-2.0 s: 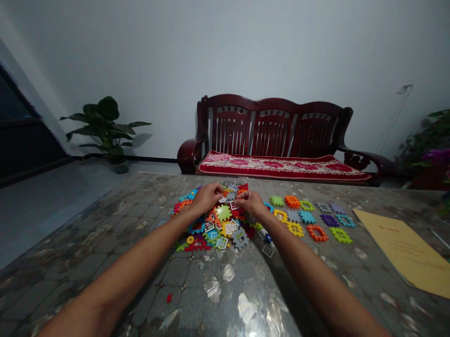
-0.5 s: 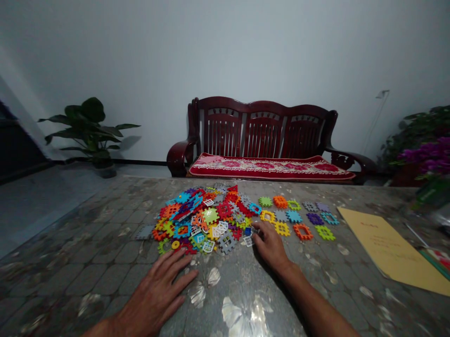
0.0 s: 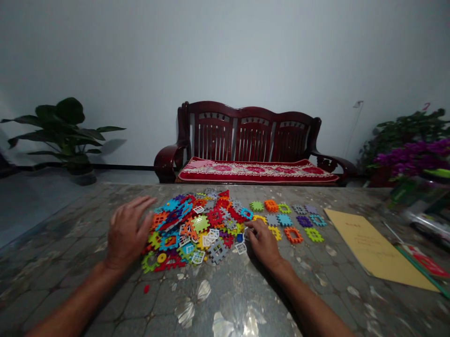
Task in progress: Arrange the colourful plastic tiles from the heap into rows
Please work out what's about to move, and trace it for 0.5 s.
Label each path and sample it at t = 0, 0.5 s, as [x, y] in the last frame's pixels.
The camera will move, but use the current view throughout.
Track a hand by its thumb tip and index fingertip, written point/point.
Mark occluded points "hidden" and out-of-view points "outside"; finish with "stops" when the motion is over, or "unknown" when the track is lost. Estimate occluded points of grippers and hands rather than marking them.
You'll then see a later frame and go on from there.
left hand: [151, 212]/[155, 199] [134, 201]/[138, 207]
right hand: [250, 230]/[243, 227] [245, 220]/[243, 217]

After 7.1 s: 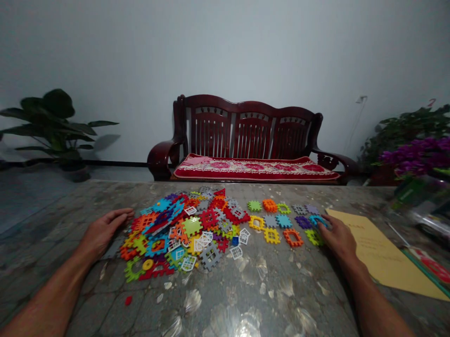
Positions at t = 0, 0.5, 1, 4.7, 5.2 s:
grey plastic tile: [210, 256] [210, 256] [207, 257] [301, 205] [297, 206]
right hand: [319, 221]/[319, 215] [221, 256]/[215, 242] [209, 272]/[202, 248] [301, 210]/[298, 201] [300, 212]/[294, 204]

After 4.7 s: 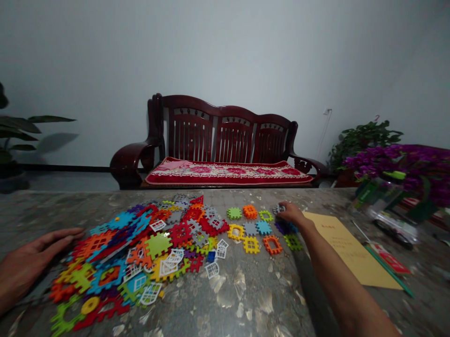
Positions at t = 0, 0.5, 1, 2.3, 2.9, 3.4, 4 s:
grey plastic tile: [214, 219] [214, 219] [214, 219] [214, 219] [208, 224] [216, 222] [214, 231]
right hand: [280, 214]/[278, 206] [280, 217]/[274, 208] [267, 216]/[260, 205] [198, 248]/[199, 236] [202, 238]/[196, 235] [217, 224]/[214, 221] [222, 231]/[213, 222]

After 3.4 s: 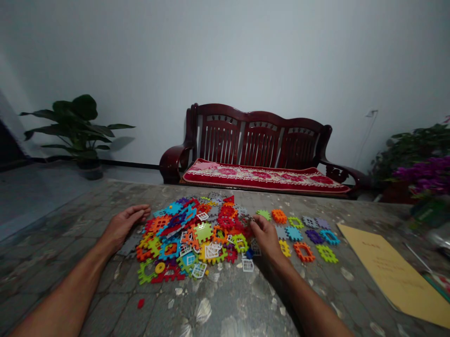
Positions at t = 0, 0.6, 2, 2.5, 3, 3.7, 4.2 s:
grey plastic tile: [246, 221] [244, 229] [294, 213] [302, 217] [308, 219] stops
right hand: [250, 222]/[246, 219] [253, 229]/[245, 221] [296, 219]/[288, 206] unknown

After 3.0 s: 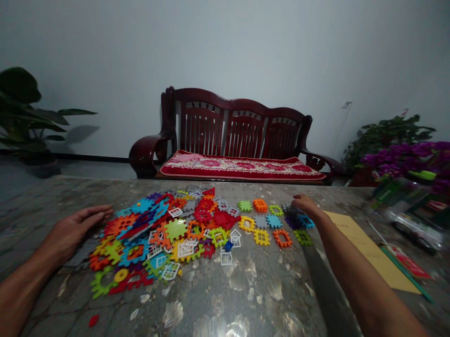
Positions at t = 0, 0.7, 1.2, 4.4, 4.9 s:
right hand: [292, 205]/[289, 198] [289, 212]/[284, 198] [295, 214]/[282, 203] unknown

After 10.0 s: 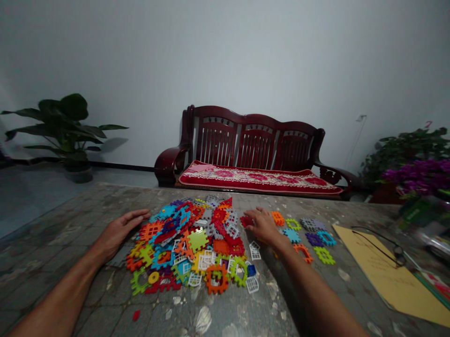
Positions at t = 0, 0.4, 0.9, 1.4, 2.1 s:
red patterned tile: [220, 217] [220, 217] [220, 217] [220, 217] [235, 238]
right hand: [250, 227]/[244, 214] [249, 225]/[242, 218] [232, 219]/[229, 213] [224, 216]/[224, 214] [242, 236]/[239, 231]

